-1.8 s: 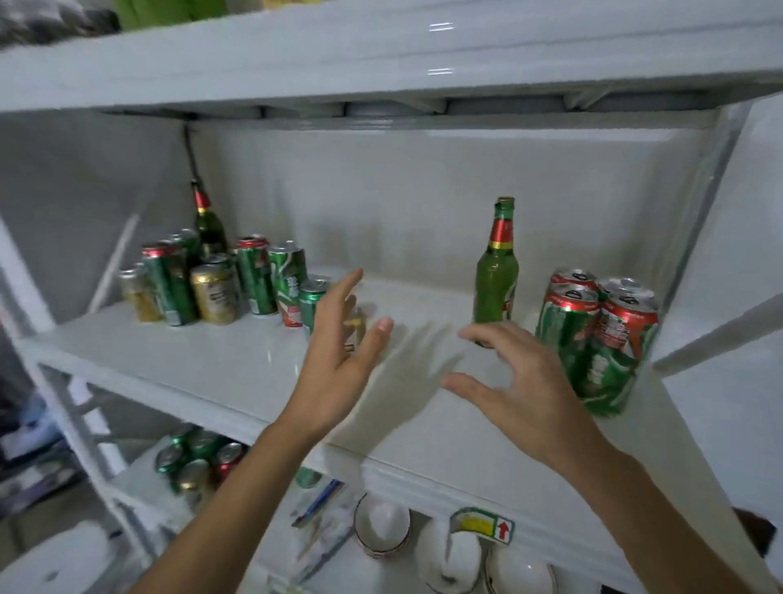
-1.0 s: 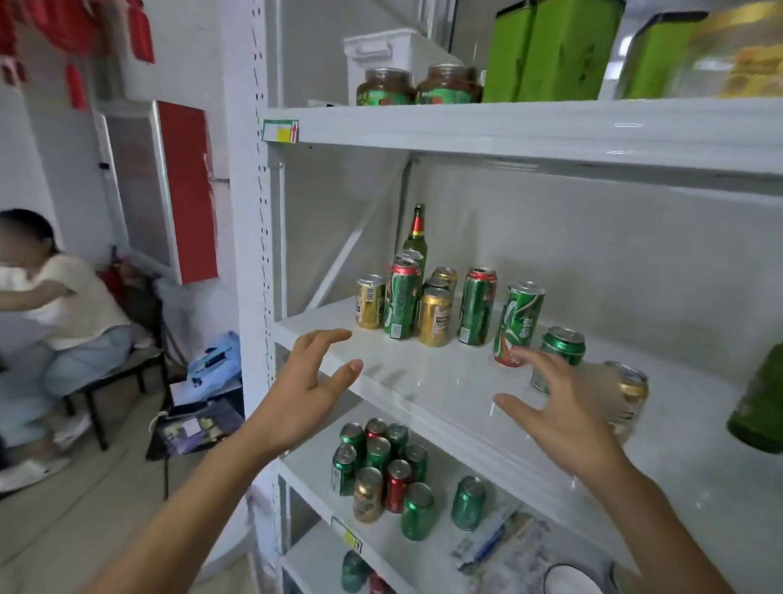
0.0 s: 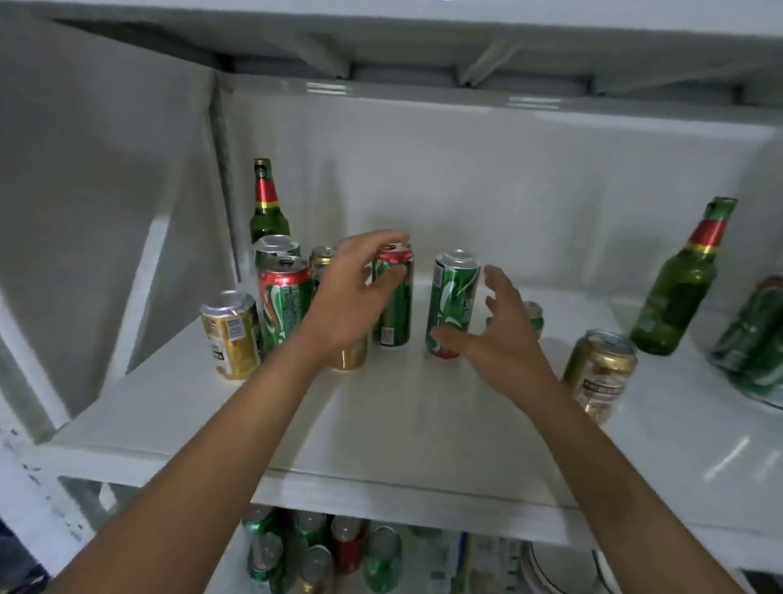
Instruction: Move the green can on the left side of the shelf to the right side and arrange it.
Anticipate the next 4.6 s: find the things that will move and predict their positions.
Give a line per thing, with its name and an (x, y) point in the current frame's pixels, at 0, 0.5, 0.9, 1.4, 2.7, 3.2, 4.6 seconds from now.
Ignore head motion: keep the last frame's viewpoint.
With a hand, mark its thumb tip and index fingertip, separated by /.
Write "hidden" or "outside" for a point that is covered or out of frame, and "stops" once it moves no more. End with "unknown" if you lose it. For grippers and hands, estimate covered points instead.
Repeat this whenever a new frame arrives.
tall green can with red rim: (394, 300) (396, 299) (395, 297) (402, 267) outside outside outside
tall green can with silver rim: (451, 304) (453, 303) (455, 303) (487, 289) outside outside outside
left hand: (399, 268)/(407, 237) (410, 281)/(399, 235) (410, 282)/(401, 242) (423, 247)/(413, 194) outside outside outside
right hand: (445, 334)/(478, 281) (419, 321)/(463, 285) (431, 327)/(466, 292) (457, 313)/(486, 266) outside outside outside

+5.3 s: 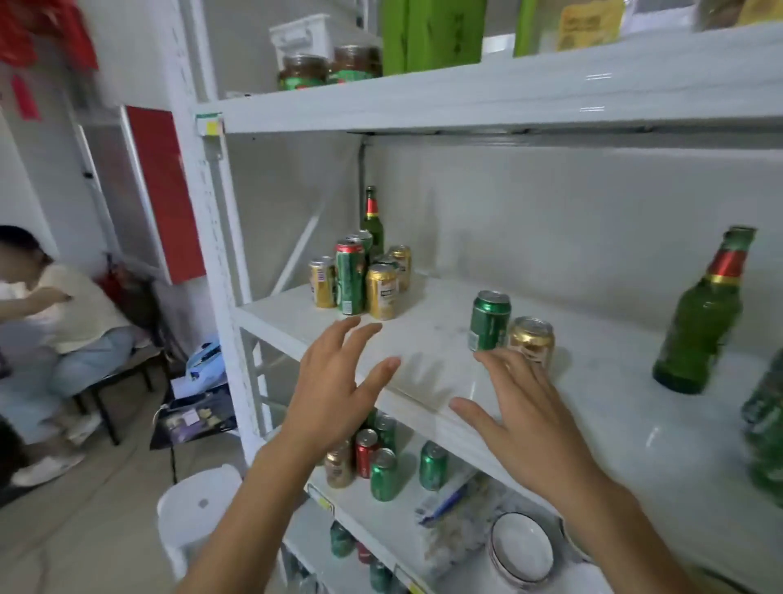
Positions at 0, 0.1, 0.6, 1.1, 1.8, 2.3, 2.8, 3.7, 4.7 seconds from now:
tall green can with red rim: (350, 278) (350, 278) (350, 278) (350, 278) (353, 277) (353, 278) (344, 279) (449, 349) outside
tall green can with silver rim: (362, 245) (362, 245) (362, 245) (362, 245) (359, 259) (361, 264) (356, 256) (430, 285) outside
left hand: (394, 353)/(381, 323) (331, 350)/(322, 321) (271, 310)/(270, 283) (301, 261)/(304, 243) (349, 244)/(361, 220) (353, 251)/(357, 239) (349, 249)/(352, 237) (424, 262)/(429, 240) outside
right hand: (457, 397)/(473, 350) (393, 386)/(414, 340) (320, 334)/(347, 300) (332, 298)/(352, 276) (321, 289)/(351, 265) (325, 288)/(356, 266) (316, 291)/(341, 276) (430, 374)/(476, 363) outside

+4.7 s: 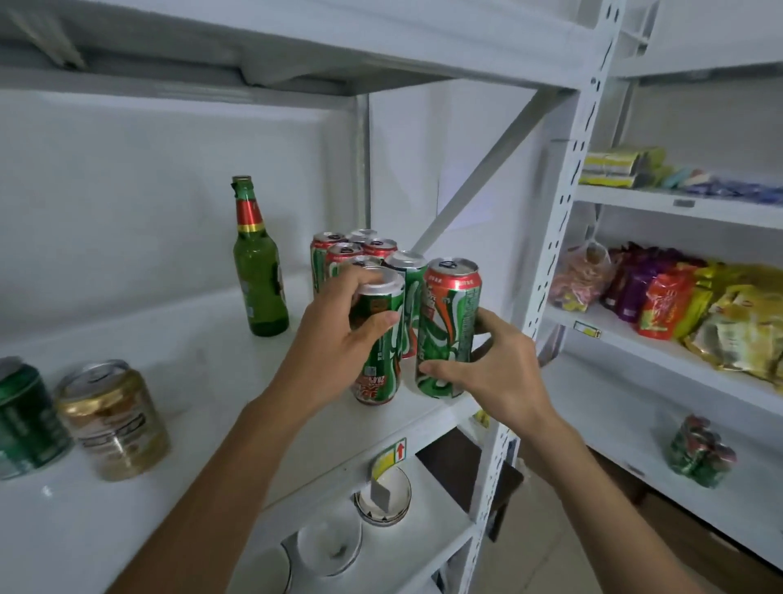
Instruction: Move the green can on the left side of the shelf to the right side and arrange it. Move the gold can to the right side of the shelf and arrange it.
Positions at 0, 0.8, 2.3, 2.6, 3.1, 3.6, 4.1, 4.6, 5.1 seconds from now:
tall green can with red rim: (448, 328) (442, 318) (428, 324) stops
left hand: (395, 309)/(388, 280) (412, 313)/(405, 281) (106, 572)/(7, 507) unknown
right hand: (424, 368)/(447, 315) (428, 358)/(439, 306) (361, 412)/(361, 393) outside/(111, 564) outside outside outside outside outside

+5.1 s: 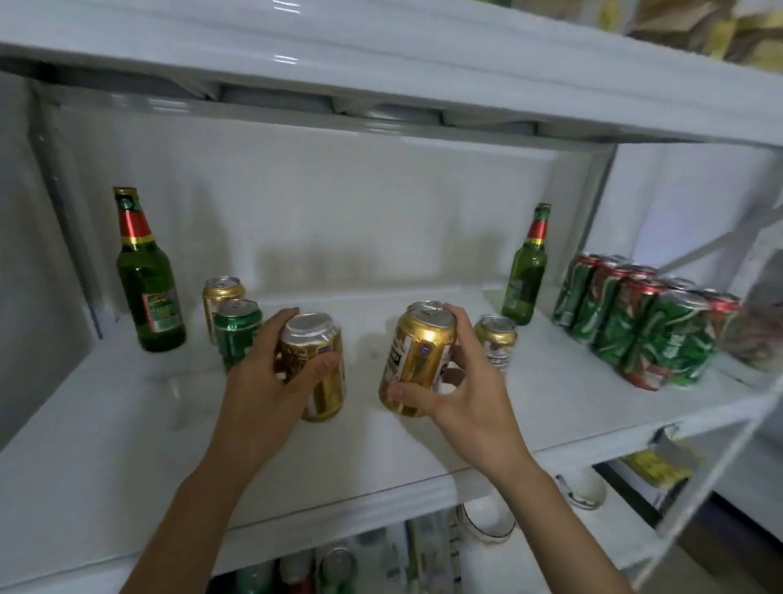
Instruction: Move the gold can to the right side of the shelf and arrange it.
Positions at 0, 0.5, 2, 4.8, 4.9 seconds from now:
short gold can: (313, 366) (569, 365) (531, 313) stops
short gold can: (417, 359) (662, 389) (555, 317) hidden hidden
left hand: (327, 356)/(300, 308) (615, 359)/(568, 307) (559, 306)/(518, 286) unknown
right hand: (392, 397)/(434, 309) (641, 420)/(706, 331) (545, 339)/(574, 296) unknown

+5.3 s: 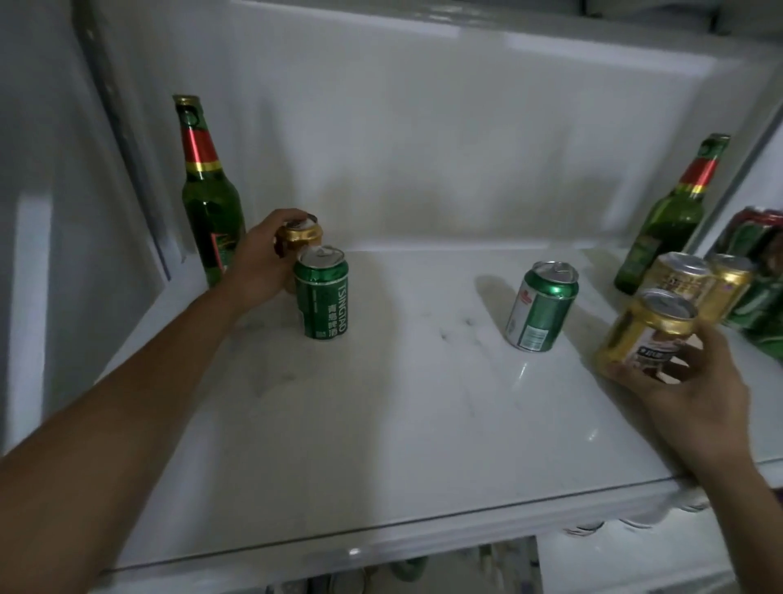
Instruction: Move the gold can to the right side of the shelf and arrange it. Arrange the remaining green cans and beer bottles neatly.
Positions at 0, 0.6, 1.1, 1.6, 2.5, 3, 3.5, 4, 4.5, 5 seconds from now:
short gold can: (298, 246) (362, 162) (710, 278) (688, 320) (708, 322) stops
short gold can: (646, 336) (770, 346) outside (776, 331) (753, 328) outside outside stops
short green can: (542, 306) (542, 306) (542, 306) (542, 306) (542, 306) (542, 306) (542, 306) (540, 304) (585, 292) (623, 301)
short green can: (322, 293) (322, 293) (322, 293) (322, 293) (322, 293) (322, 293) (322, 293) (320, 292) (430, 280) (580, 294)
left hand: (299, 263)/(311, 226) (383, 171)/(391, 99) outside (747, 322)/(746, 271) (774, 326)/(740, 280) outside/(769, 302) (495, 320)/(422, 267) (355, 308)/(310, 245) (451, 294)/(434, 238) (607, 308)/(594, 252)
right hand: (606, 365)/(672, 318) (722, 378)/outside outside (768, 358)/outside (748, 357)/outside outside (658, 331)/(667, 300) (525, 332)/(563, 257) (576, 308)/(616, 253) (613, 315)/(664, 263)

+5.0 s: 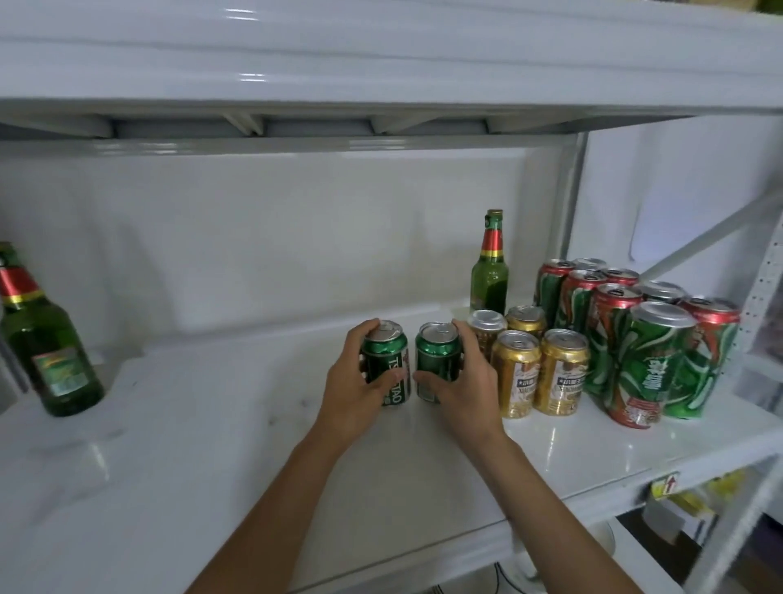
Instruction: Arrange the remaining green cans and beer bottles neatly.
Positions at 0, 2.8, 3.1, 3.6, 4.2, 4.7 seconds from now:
short green can: (438, 361) (417, 358) stops
green beer bottle: (44, 340) hidden (68, 358) (191, 337) (261, 354) (262, 352)
green beer bottle: (489, 272) hidden (435, 266) (314, 298) (325, 344) (325, 343)

